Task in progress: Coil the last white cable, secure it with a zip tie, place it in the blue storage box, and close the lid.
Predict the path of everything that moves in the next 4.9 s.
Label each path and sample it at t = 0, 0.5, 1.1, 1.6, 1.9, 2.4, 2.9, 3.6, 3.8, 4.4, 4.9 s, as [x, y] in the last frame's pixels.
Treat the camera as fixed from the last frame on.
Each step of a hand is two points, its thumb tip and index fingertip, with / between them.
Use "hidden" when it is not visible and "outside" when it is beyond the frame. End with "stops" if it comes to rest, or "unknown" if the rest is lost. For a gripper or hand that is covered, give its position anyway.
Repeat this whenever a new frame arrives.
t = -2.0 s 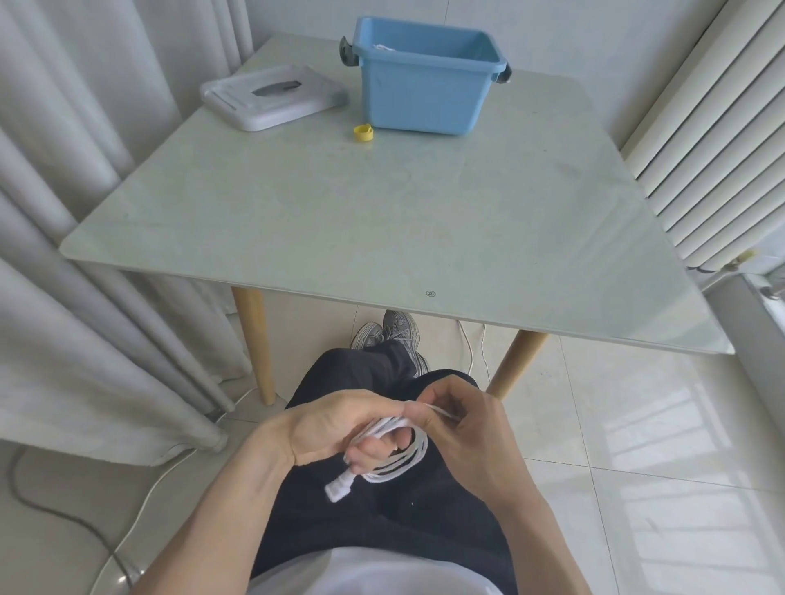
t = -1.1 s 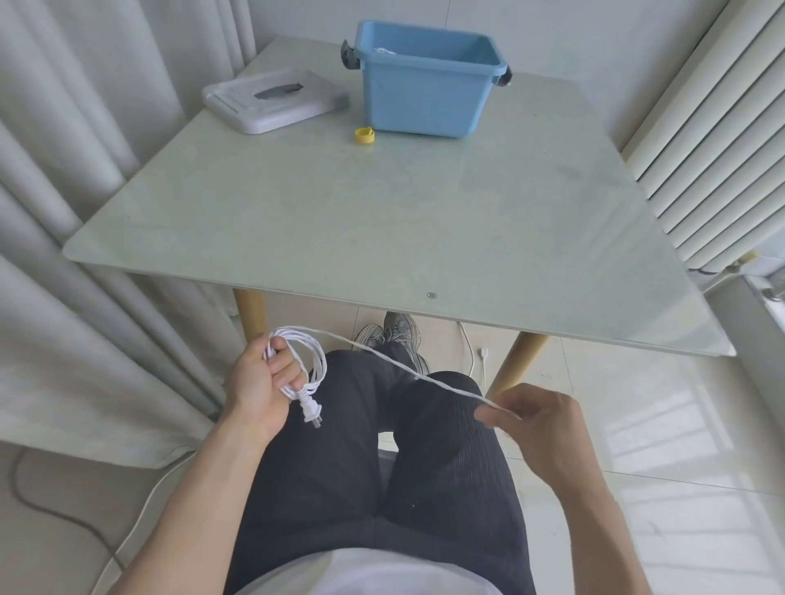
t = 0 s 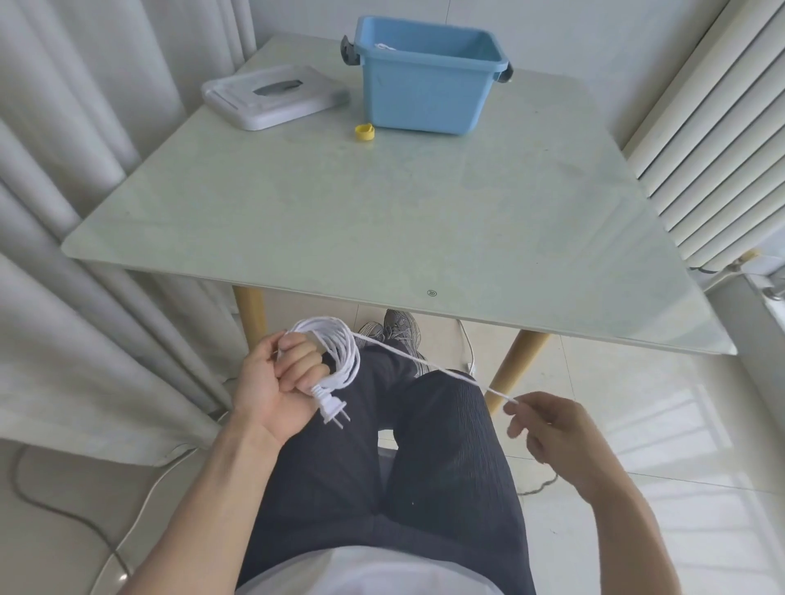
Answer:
white power cable: [329, 356] [321, 367] [386, 440] [384, 425] [383, 404] [306, 364] [297, 360] [352, 431] [347, 422] [313, 368] [392, 412]
left hand: [295, 332]/[286, 347] [314, 334]/[326, 337] [419, 410]/[402, 448] [391, 373]/[366, 405] [361, 355]/[344, 386] [267, 338]/[265, 363] [260, 336]/[259, 360] [358, 383]/[320, 407] [355, 369]/[322, 398] [281, 333]/[289, 343] [403, 402]/[405, 413]
right hand: [515, 407]/[506, 419] [447, 477]/[463, 498] [479, 376]/[472, 393] [453, 380]/[461, 389] [449, 377]/[443, 412] [459, 402]/[466, 412] [560, 375]/[557, 421] [402, 418]/[410, 362] [402, 392]/[401, 403] [404, 438]/[403, 435] [430, 392]/[418, 398]

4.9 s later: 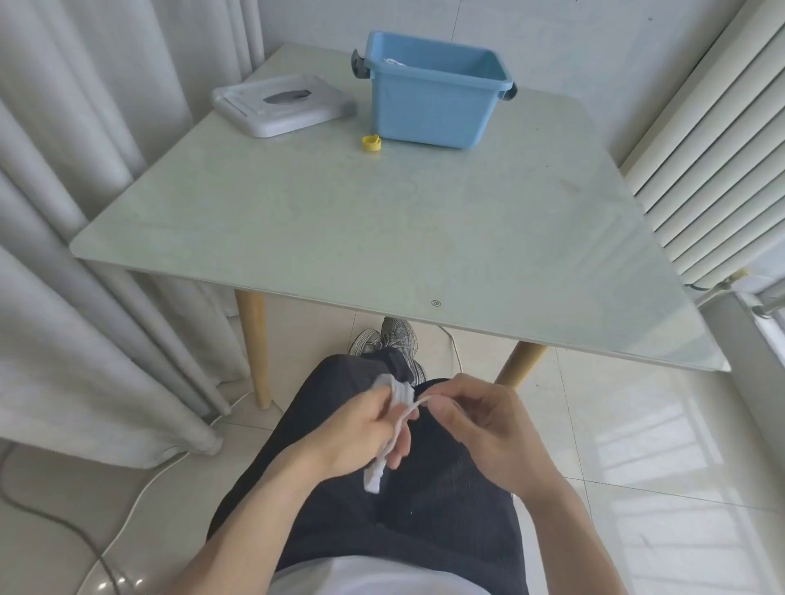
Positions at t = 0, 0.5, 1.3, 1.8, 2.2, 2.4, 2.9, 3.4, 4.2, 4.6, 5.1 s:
white power cable: [395, 420] [407, 425] [413, 420] [355, 388] [323, 398] [311, 374] [400, 457] [331, 376] [383, 364] [394, 455] [361, 378]
left hand: [406, 409]/[406, 421] [400, 366]/[385, 408] [403, 365]/[400, 397] [321, 358]/[311, 377] [298, 365]/[305, 374] [322, 358]/[337, 370] [416, 392]/[399, 449] [296, 341]/[295, 364] [405, 384]/[395, 386] [424, 416]/[385, 443] [332, 330]/[321, 365]
right hand: [433, 401]/[422, 406] [423, 392]/[407, 401] [441, 364]/[394, 395] [426, 405]/[419, 426] [414, 460]/[394, 460] [397, 472]/[378, 476] [419, 414]/[455, 425] [454, 426]/[451, 448] [399, 430]/[395, 463] [403, 439]/[438, 430] [450, 402]/[462, 440]

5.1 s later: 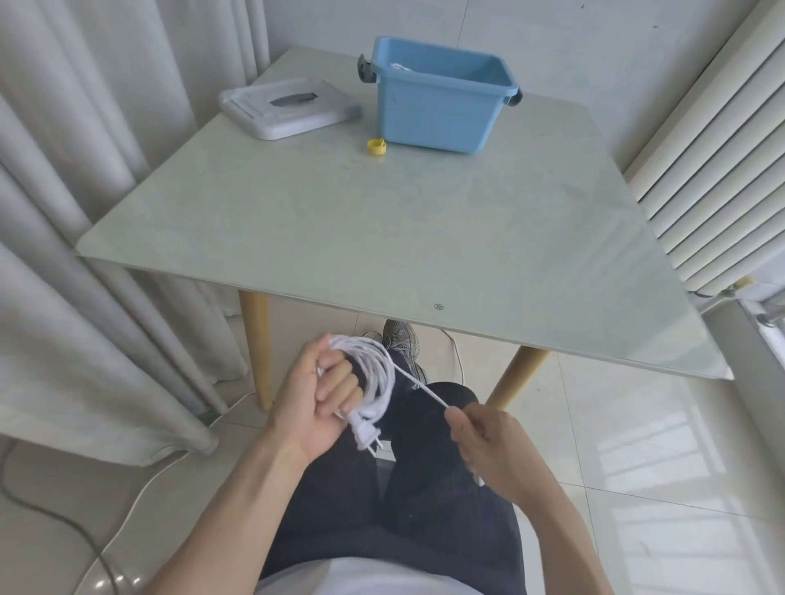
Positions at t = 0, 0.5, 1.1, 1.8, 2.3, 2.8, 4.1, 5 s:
white power cable: [363, 380] [318, 370] [422, 435] [478, 357] [459, 220] [347, 126] [426, 130] [407, 140]
yellow cable tie: [377, 147] [377, 147] [377, 147] [377, 147] [377, 147] [377, 147] [443, 139] [432, 143]
left hand: [335, 332]/[324, 367] [309, 338]/[306, 348] [432, 387]/[440, 454] [482, 302]/[496, 347] [451, 179]/[457, 199] [320, 116]/[325, 125] [445, 141]/[434, 134] [417, 136]/[407, 148]
right hand: [452, 406]/[462, 444] [417, 452]/[397, 455] [439, 370]/[443, 411] [498, 284]/[498, 332] [469, 167]/[459, 199] [404, 152]/[397, 151] [439, 154]/[451, 152] [439, 152]/[437, 135]

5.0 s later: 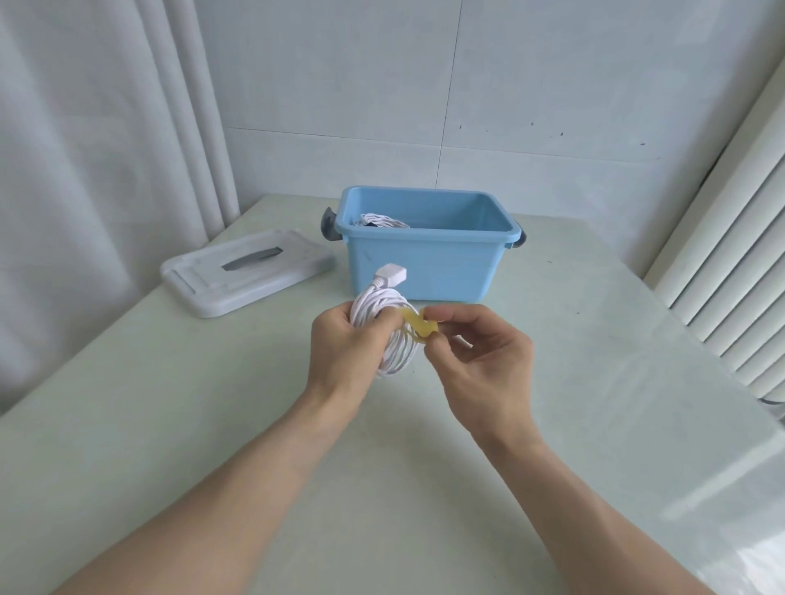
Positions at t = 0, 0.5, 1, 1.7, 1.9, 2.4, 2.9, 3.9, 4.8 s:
white power cable: [385, 321] [391, 320] [383, 324] [398, 324] [391, 315] [422, 315] [414, 323] [403, 325] [404, 321]
yellow cable tie: [421, 326] [431, 336] [421, 334] [444, 394] [423, 394] [448, 386] [442, 387] [426, 354] [426, 370]
left hand: [399, 312]/[386, 334] [403, 317]/[388, 344] [392, 305]/[383, 336] [379, 272]/[391, 341] [376, 303]/[381, 316] [431, 333]/[437, 317] [428, 335]/[431, 322] [418, 340]/[427, 344] [416, 354]/[429, 327]
right hand: [432, 336]/[427, 320] [449, 313]/[445, 310] [457, 311]/[459, 303] [428, 323]/[438, 343] [423, 330]/[425, 342] [435, 327]/[433, 327] [422, 346]/[405, 344] [421, 326]/[431, 324] [420, 335]/[442, 334]

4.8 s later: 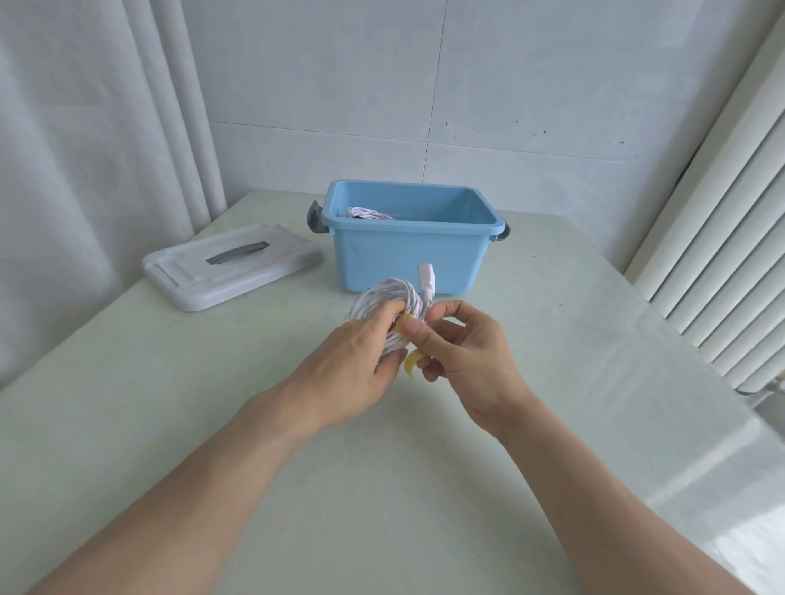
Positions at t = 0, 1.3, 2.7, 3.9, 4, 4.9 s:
white power cable: [390, 310] [397, 311] [408, 355] [385, 347] [385, 346] [392, 348]
yellow cable tie: [412, 358] [404, 339] [416, 358] [388, 352] [388, 351] [401, 338]
left hand: [402, 343]/[415, 316] [397, 318]/[402, 312] [420, 354]/[403, 368] [400, 333]/[387, 334] [398, 329]/[374, 316] [389, 297]/[383, 358]
right hand: [406, 323]/[428, 322] [414, 353]/[415, 372] [417, 323]/[411, 338] [398, 352]/[432, 338] [400, 350]/[434, 339] [404, 358]/[391, 333]

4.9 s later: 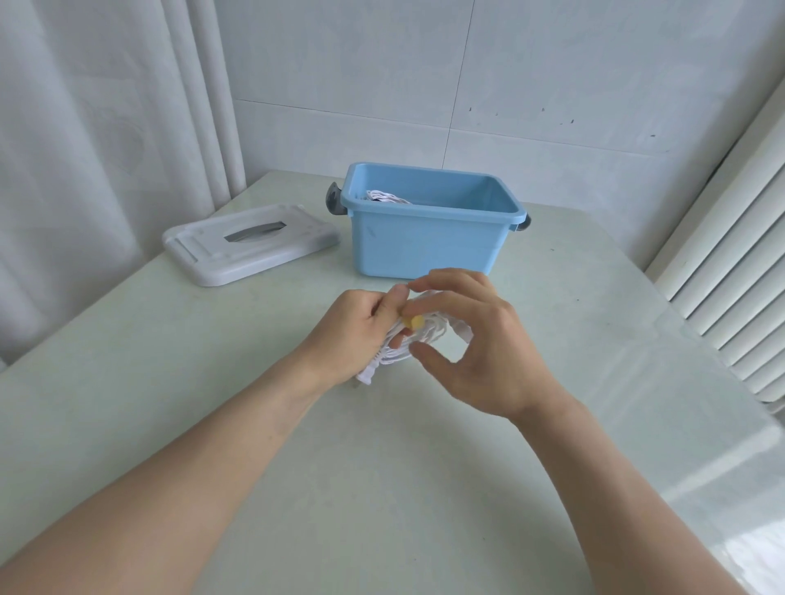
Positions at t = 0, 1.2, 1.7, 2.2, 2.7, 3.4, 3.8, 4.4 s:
white power cable: [407, 331] [411, 336] [441, 147] [476, 188] [482, 202] [453, 193] [453, 193] hidden
white box lid with gray handle: [251, 240] [251, 240] [251, 240] [251, 240] [251, 240] [253, 233] [242, 185] [447, 182]
left hand: [406, 280]/[396, 341] [420, 302]/[409, 356] [450, 168]/[425, 200] [477, 189]/[443, 213] [492, 186]/[474, 205] [257, 266]/[253, 250] [211, 230]/[209, 202] [392, 198]/[406, 189]
right hand: [417, 342]/[406, 317] [417, 337]/[444, 305] [472, 296]/[478, 304] [473, 310]/[479, 319] [468, 315]/[472, 325] [464, 322]/[468, 331] stops

